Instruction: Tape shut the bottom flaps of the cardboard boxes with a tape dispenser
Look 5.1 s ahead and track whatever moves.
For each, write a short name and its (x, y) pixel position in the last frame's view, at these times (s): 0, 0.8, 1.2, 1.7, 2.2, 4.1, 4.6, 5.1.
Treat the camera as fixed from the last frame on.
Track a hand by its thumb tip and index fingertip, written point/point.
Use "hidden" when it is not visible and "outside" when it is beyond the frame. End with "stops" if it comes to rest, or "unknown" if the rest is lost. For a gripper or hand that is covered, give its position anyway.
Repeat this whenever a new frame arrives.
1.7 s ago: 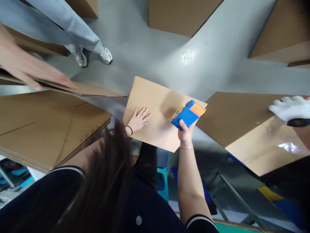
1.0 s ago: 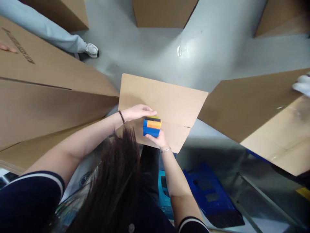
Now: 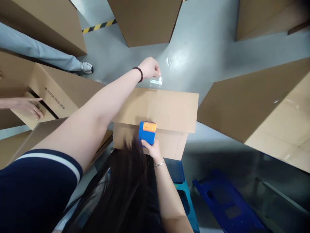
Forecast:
blue and orange tape dispenser: (147, 132) (156, 146) (162, 158) outside hidden hidden hidden hidden
left hand: (158, 75)/(158, 77) (165, 85)/(166, 77) (169, 58)/(180, 43) unknown
right hand: (141, 141)/(144, 141) (148, 155)/(149, 153) (153, 172)/(155, 163) outside/(206, 227) unknown

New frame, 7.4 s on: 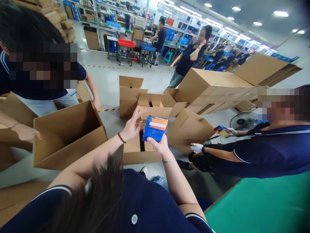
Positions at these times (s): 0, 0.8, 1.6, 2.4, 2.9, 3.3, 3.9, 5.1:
blue and orange tape dispenser: (155, 129) (150, 128) (146, 133) (171, 131) (185, 147) (181, 155) (173, 151) (180, 147)
scrap of clear tape: hidden hidden hidden (151, 124) (156, 139) (160, 148) (151, 141) (161, 147)
left hand: (142, 123)/(138, 107) (146, 123)/(151, 120) (144, 119)/(145, 121) (151, 125)/(149, 124) (158, 137)/(158, 136) (161, 148)/(159, 145) (156, 140)/(152, 141) (160, 152)/(160, 147)
right hand: (147, 139)/(147, 136) (143, 135)/(149, 138) (143, 138)/(142, 136) (168, 132)/(167, 131) (181, 148)/(180, 146) (178, 156)/(176, 153) (171, 153)/(169, 150) (164, 149)/(169, 148)

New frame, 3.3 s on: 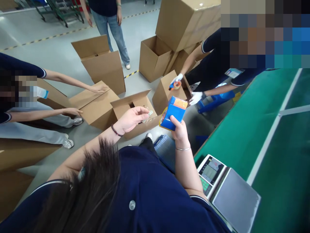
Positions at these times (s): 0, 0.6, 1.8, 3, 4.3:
blue and orange tape dispenser: (174, 113) (165, 113) (170, 107) (178, 121) (173, 109)
brown cardboard box: (136, 115) (136, 115) (136, 115) (136, 115) (137, 109)
scrap of clear tape: (149, 116) (138, 114) (151, 115) (158, 129) hidden
left hand: (149, 117)/(147, 114) (142, 110)/(139, 113) (151, 120)/(150, 115) (157, 127)/(157, 127) (140, 132)/(141, 127)
right hand: (171, 116)/(169, 114) (163, 116)/(162, 114) (155, 116)/(160, 112) (167, 124)/(171, 124) (167, 113)/(169, 113)

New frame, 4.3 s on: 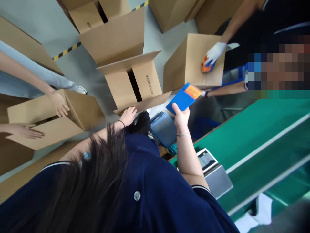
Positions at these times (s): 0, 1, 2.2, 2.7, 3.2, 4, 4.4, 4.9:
blue and orange tape dispenser: (184, 98) (145, 76) (139, 89) (139, 87) (137, 76) (137, 77) (137, 77) (137, 80)
brown cardboard box: (134, 85) (137, 87) (139, 77) (139, 77) (139, 77) (140, 83) (137, 83) (138, 88)
left hand: (135, 117)/(137, 110) (136, 107)/(137, 98) (138, 80)/(136, 81) (134, 65)/(133, 66) (132, 60)/(131, 62) (135, 62)/(133, 71) (137, 103)/(136, 95) (137, 102)/(134, 93)
right hand: (174, 104)/(176, 103) (140, 81)/(143, 81) (138, 95)/(138, 95) (137, 90)/(138, 92) (135, 74)/(135, 78) (135, 75)/(135, 78) (134, 74)/(134, 77) (134, 77)/(134, 79)

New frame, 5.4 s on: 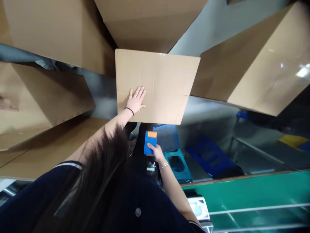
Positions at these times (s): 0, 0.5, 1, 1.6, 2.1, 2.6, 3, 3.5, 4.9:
blue and orange tape dispenser: (151, 142) (151, 131) (172, 143) (148, 113) (136, 97) (134, 96) (133, 95) (136, 95) (211, 100)
left hand: (145, 105)/(146, 90) (154, 122)/(162, 116) (160, 125)/(162, 117) (121, 101)/(121, 103) (103, 90)/(104, 91) (112, 91)/(114, 91) (114, 91)/(118, 91) (126, 99)/(121, 80) (179, 103)/(178, 91)
right hand: (148, 142)/(148, 140) (148, 129)/(149, 131) (169, 150)/(171, 150) (152, 119)/(154, 118) (137, 102)/(139, 101) (133, 100)/(136, 98) (132, 99)/(134, 98) (137, 100)/(139, 98) (212, 104)/(211, 101)

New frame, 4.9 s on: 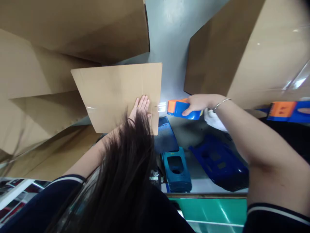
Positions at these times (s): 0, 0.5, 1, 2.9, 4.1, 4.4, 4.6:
blue and orange tape dispenser: (184, 109) (174, 104) (187, 110) (159, 118) (153, 154) (151, 148) (153, 151)
brown cardboard box: (121, 97) (123, 94) (124, 93) hidden (125, 94) (131, 91) (132, 90)
left hand: (151, 114)/(150, 100) (154, 115)/(163, 107) (159, 115)/(161, 112) unknown
right hand: (184, 116)/(186, 110) (171, 110)/(174, 106) (181, 114)/(187, 117) (156, 121)/(155, 124) (152, 157)/(152, 154) (149, 149)/(149, 148) (150, 153)/(151, 152)

